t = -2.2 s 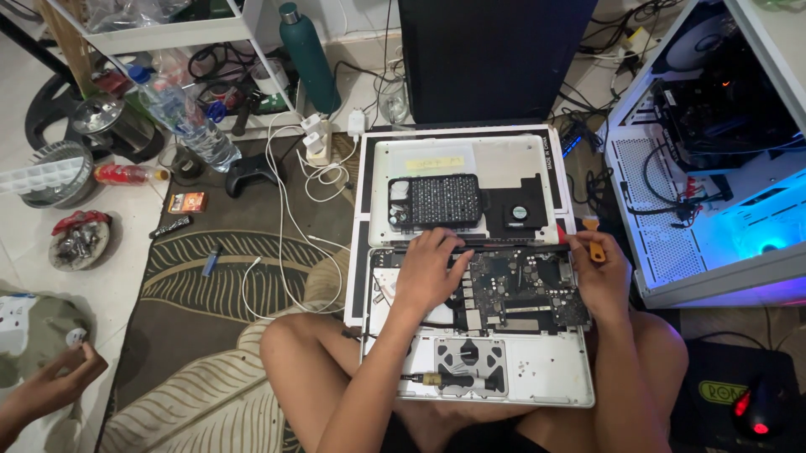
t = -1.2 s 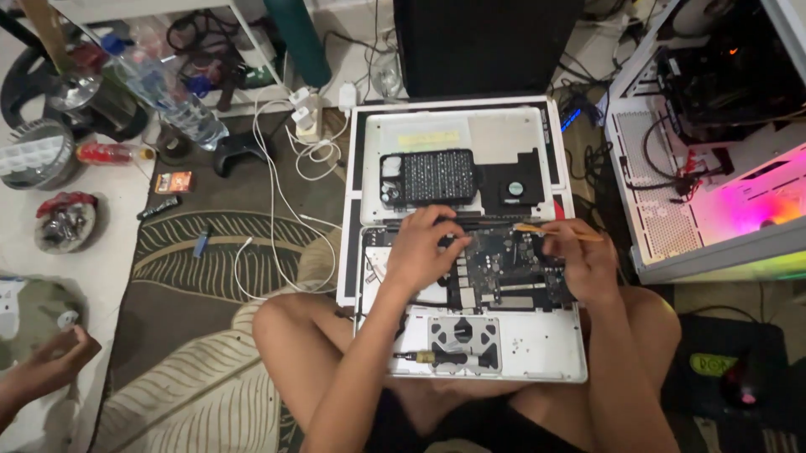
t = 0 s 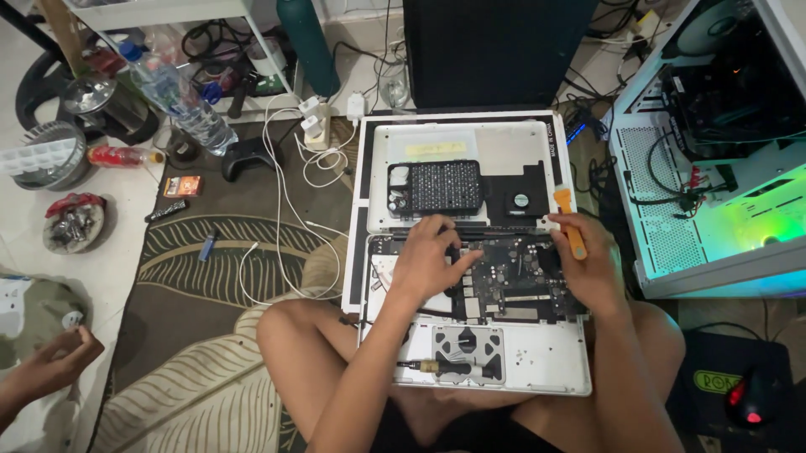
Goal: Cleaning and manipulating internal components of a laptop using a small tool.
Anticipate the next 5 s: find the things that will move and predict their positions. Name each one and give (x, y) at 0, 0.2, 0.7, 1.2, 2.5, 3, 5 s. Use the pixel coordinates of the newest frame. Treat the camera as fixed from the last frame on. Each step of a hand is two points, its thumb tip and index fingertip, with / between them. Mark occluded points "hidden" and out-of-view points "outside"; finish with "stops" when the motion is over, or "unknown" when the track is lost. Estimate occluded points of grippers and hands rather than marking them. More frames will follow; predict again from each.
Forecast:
small orange-handled brush: (570, 225) (570, 227) (576, 234) (589, 236) (597, 238) (579, 238) (580, 239)
left hand: (475, 258)/(455, 255) (475, 261)/(453, 255) (470, 260)/(451, 259) (478, 253)/(457, 255) (472, 246)/(468, 243) (469, 246)/(454, 256) (472, 250)/(455, 255)
right hand: (553, 230)/(551, 219) (551, 235)/(551, 222) (554, 248)/(554, 236) (562, 255)/(569, 236) (574, 250)/(581, 239) (555, 252)/(565, 239) (557, 248)/(561, 238)

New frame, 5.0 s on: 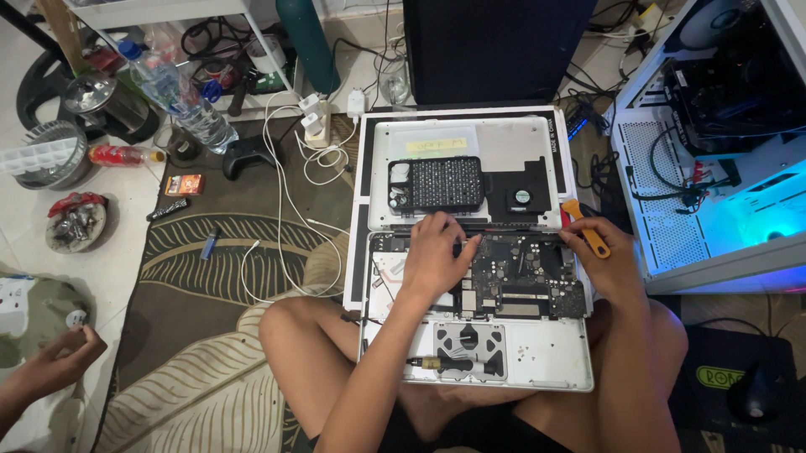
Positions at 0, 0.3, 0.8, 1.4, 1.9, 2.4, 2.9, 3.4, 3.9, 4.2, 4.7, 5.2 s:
small orange-handled brush: (586, 230) (585, 230) (585, 230) (585, 229) (586, 230) (589, 227) (544, 227) (521, 243) (505, 258) (506, 261) (504, 267) (504, 275)
right hand: (562, 239)/(567, 229) (564, 239)/(569, 228) (563, 238)/(569, 229) (563, 241)/(568, 229) (562, 240)/(568, 228) (567, 232)/(575, 220) (539, 226)/(531, 229) (515, 247)/(508, 248) (501, 261)/(493, 264) (501, 264)/(491, 269) (500, 272)/(498, 284) (498, 276)/(496, 289)

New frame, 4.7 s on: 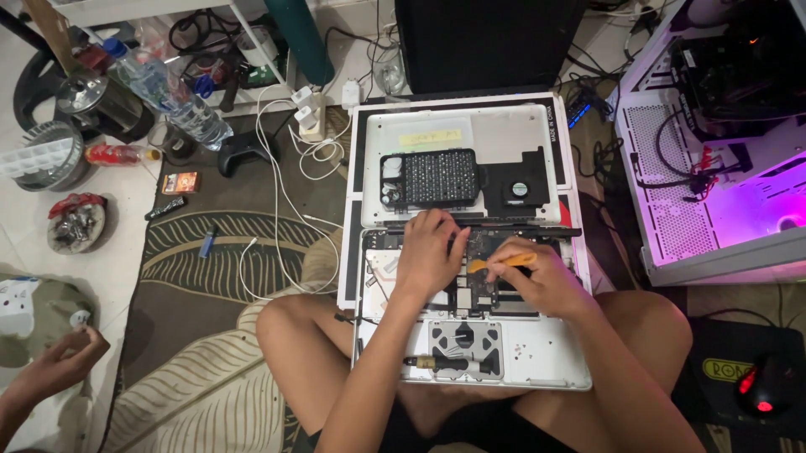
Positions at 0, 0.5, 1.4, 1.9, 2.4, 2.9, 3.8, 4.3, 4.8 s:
small orange-handled brush: (501, 263) (501, 271) (511, 282) (510, 265) (517, 269) (518, 266) (522, 265) (519, 263) (509, 260)
right hand: (496, 268)/(495, 281) (495, 272)/(494, 285) (503, 284)/(503, 299) (505, 272)/(504, 284) (510, 269)/(510, 285) (509, 267)/(509, 280) (511, 263)/(516, 280) (509, 262)/(511, 278) (501, 267)/(496, 275)

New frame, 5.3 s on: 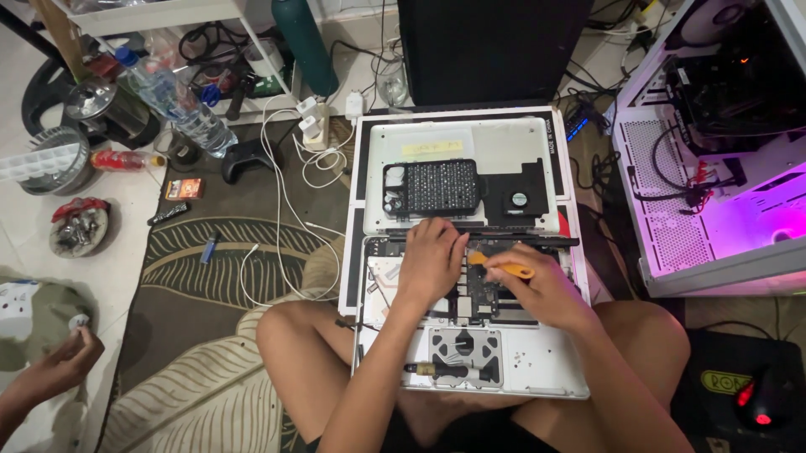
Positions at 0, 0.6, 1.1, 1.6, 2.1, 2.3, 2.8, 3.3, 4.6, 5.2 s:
small orange-handled brush: (501, 264) (505, 266) (514, 268) (522, 268) (522, 270) (518, 265) (520, 266) (523, 267) (502, 265) (502, 265)
right hand: (495, 273)/(486, 272) (497, 273)/(489, 278) (508, 271)/(505, 283) (510, 267)/(516, 286) (512, 270)/(511, 287) (511, 268)/(511, 284) (511, 267)/(512, 283) (513, 266)/(514, 282) (494, 270)/(484, 269) (497, 272)/(487, 276)

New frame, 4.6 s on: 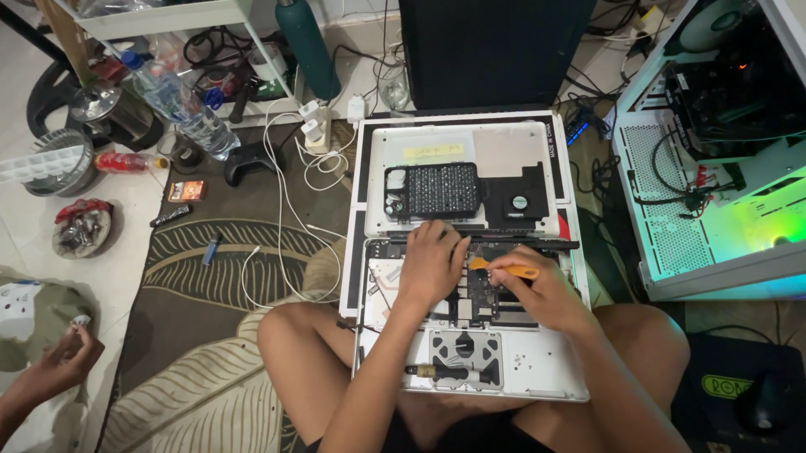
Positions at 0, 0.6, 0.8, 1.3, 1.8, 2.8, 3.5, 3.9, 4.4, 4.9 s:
right hand: (496, 272)/(486, 272) (499, 274)/(489, 278) (500, 275)/(490, 280) (500, 276)/(495, 285) (501, 280)/(498, 293) (505, 271)/(495, 270) (507, 265)/(498, 271) (509, 266)/(500, 271) (512, 263)/(505, 272) (512, 263)/(507, 272)

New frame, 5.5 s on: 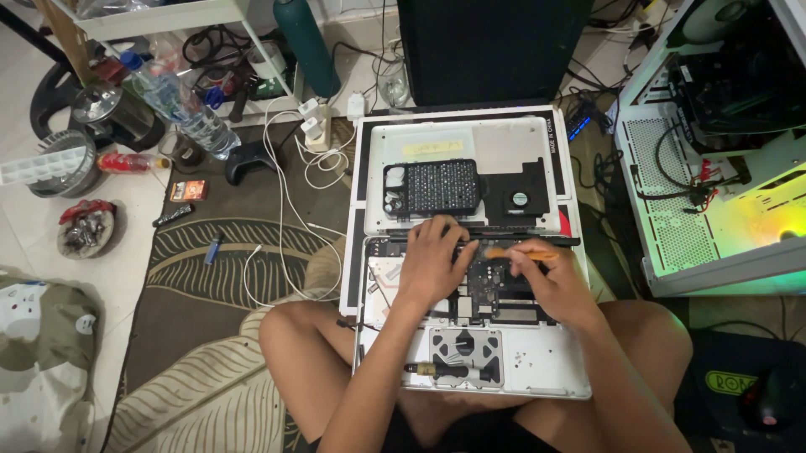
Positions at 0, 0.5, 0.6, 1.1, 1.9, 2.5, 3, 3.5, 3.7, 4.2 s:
small orange-handled brush: (519, 254) (522, 253) (523, 253) (526, 257) (532, 246) (556, 247) (571, 254) (573, 259) stops
right hand: (513, 254)/(508, 268) (515, 253)/(510, 267) (516, 253)/(511, 270) (517, 253)/(517, 274) (523, 248)/(515, 255) (548, 249)/(541, 264) (566, 242)/(563, 269) (565, 246)/(567, 282) (562, 247)/(561, 279) (559, 254)/(556, 276)

